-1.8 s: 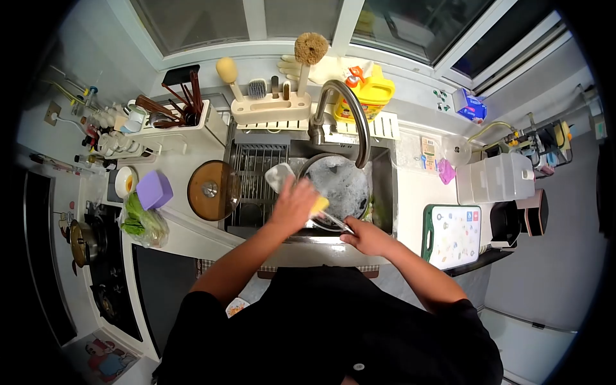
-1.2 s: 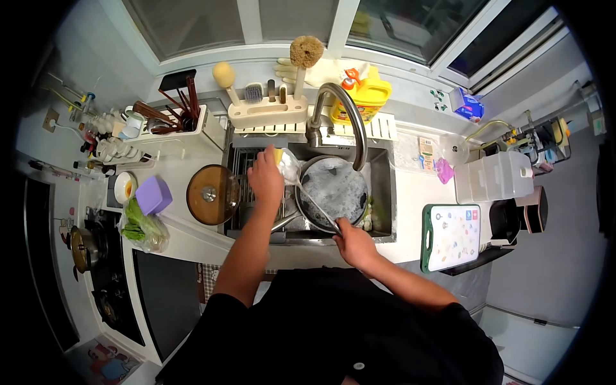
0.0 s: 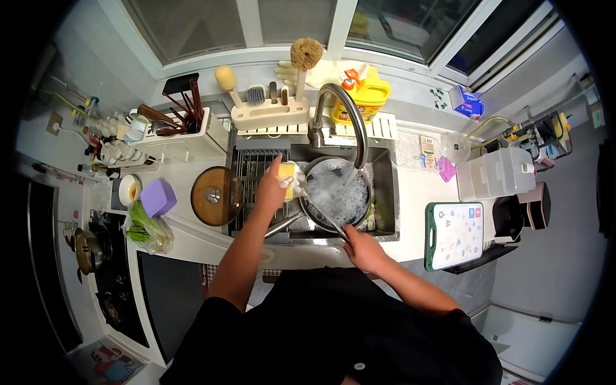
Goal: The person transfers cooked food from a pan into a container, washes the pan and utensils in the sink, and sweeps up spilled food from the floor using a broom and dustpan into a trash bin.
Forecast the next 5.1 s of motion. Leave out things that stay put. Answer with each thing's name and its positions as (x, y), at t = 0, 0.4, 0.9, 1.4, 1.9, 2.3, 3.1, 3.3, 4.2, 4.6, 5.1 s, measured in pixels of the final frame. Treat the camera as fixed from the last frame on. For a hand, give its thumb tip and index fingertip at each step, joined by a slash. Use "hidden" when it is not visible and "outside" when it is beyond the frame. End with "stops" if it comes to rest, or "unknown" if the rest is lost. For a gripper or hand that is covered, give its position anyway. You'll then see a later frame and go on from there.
metal spatula: (319, 210) (313, 218) (330, 214) (329, 222) (338, 224) (356, 201) (320, 180) (319, 180) (365, 205) (348, 198) (345, 200)
yellow sponge: (287, 179) (285, 183) (254, 177) (285, 184) (277, 183) (253, 193) stops
left hand: (290, 177)/(279, 159) (284, 175)/(275, 165) (251, 169)/(250, 168) (288, 173)/(289, 173) (278, 178)/(273, 174) (280, 182)/(272, 168) (338, 182)/(339, 181) (333, 179)/(336, 179) (333, 181)/(337, 180) (327, 180)/(326, 180) (322, 190)/(324, 189)
right hand: (344, 244)/(346, 230) (345, 248)/(345, 233) (359, 252)/(361, 238) (363, 237)/(348, 252) (369, 239)/(358, 253) (371, 208)/(367, 223) (342, 192)/(339, 189) (341, 189)/(336, 186) (377, 218)/(372, 219) (347, 198)/(346, 201) (331, 189)/(333, 201)

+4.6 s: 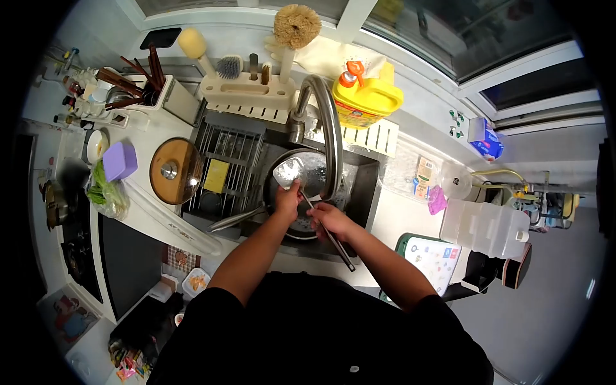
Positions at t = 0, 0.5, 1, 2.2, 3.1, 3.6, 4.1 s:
metal spatula: (314, 209) (311, 209) (337, 232) (324, 222) (321, 224) (318, 221) (321, 217)
left hand: (298, 180)/(297, 179) (290, 189)/(293, 187) (312, 202)/(314, 197) (302, 183)/(307, 186) (296, 179)/(303, 181) (292, 179)/(299, 181) (282, 175)/(290, 175)
right hand: (312, 211)/(309, 214) (297, 195)/(297, 209) (327, 227)/(317, 218) (322, 208)/(314, 215) (316, 212)/(309, 217) (314, 207)/(308, 215) (314, 205)/(311, 217)

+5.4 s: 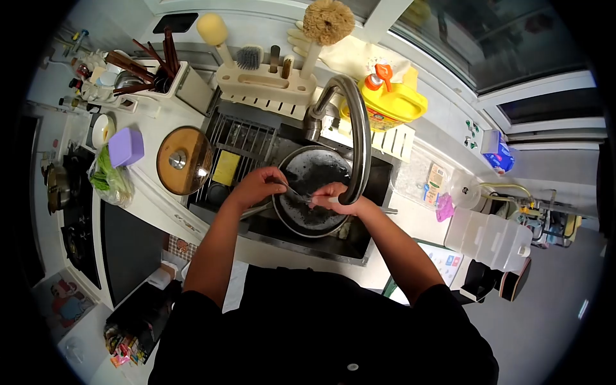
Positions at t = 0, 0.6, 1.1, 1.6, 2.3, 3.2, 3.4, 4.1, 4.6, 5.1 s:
metal spatula: (322, 200) (340, 221) (342, 231) (337, 225) (327, 211) (325, 205) (323, 204) (325, 199) (319, 208) (316, 215)
left hand: (284, 191)/(288, 183) (306, 185)/(306, 185) (311, 188)/(312, 187) (307, 181)/(307, 182) (291, 175)/(294, 175) (293, 177)/(288, 176) (290, 174)/(287, 173) (282, 165)/(286, 166) (281, 164)/(283, 172) (279, 168)/(281, 177)
right hand: (313, 201)/(312, 205) (329, 209)/(332, 209) (329, 216)/(325, 217) (324, 209)/(318, 211) (314, 194)/(311, 196) (305, 192)/(308, 202) (303, 189)/(307, 198) (297, 198)/(304, 197) (303, 193)/(297, 197) (301, 198)/(295, 201)

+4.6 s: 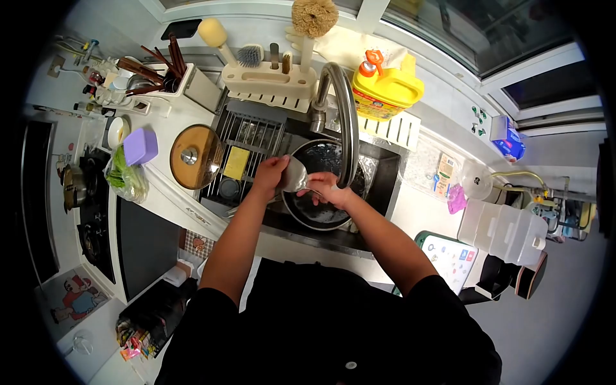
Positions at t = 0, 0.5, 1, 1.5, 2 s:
metal spatula: (324, 198) (322, 204) (316, 218) (293, 227) (275, 213)
left hand: (287, 156)/(290, 164) (285, 159)/(286, 168) (284, 170)/(284, 179) (270, 173)/(271, 183) (242, 160)/(248, 167)
right hand: (308, 183)/(303, 187) (306, 188)/(300, 191) (301, 202)/(295, 204) (285, 209)/(278, 208) (288, 217)/(282, 216)

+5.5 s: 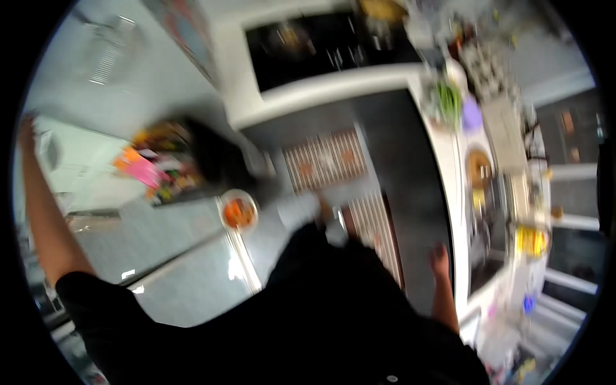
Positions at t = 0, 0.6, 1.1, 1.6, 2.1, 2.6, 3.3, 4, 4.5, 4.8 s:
white plastic tray: (298, 210) (298, 210) (298, 210) (298, 210) (294, 213) (288, 217) (283, 228) (324, 236) (334, 249) (325, 247)
right hand: (433, 250)/(438, 242) (408, 248)/(407, 242) (369, 236)/(367, 231) (315, 227)/(318, 222) (305, 216)/(319, 209) (299, 219)/(298, 206) (301, 229)/(300, 219) (351, 244)/(350, 239) (364, 253)/(364, 250) (359, 253)/(359, 250)

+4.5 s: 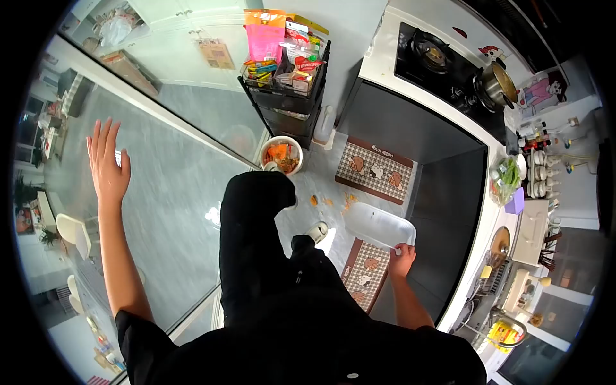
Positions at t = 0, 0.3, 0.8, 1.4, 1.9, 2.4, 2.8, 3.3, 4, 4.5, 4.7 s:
white plastic tray: (380, 227) (378, 218) (371, 224) (359, 210) (358, 229) (358, 225) (356, 227) (341, 219) (352, 224) (336, 191) (324, 178)
cream slipper: (271, 168) (271, 168) (271, 168) (271, 168) (295, 210) (279, 179) (283, 177) (281, 205) (291, 200) stops
orange-brown food chunk: (314, 200) (314, 200) (314, 200) (314, 200) (314, 200) (314, 200) (314, 200) (314, 200) (315, 200) (297, 169) (288, 153)
left hand: (116, 149)/(117, 121) (116, 151)/(116, 122) (128, 145)/(128, 122) (299, 221)/(291, 220) (291, 218)/(288, 221) (270, 178)/(267, 178) (272, 177)/(271, 177) (273, 212)/(269, 205) (311, 200)/(316, 196) (288, 163)/(287, 152) (280, 180)/(281, 169)
right hand: (395, 251)/(399, 248) (393, 247)/(398, 243) (388, 249)/(393, 246) (376, 242)/(380, 241) (376, 254)/(379, 254) (371, 257)/(374, 256) (366, 259)/(369, 258) (354, 249)/(356, 246) (359, 253)/(362, 250) (349, 211)/(350, 208) (340, 184)/(338, 182)

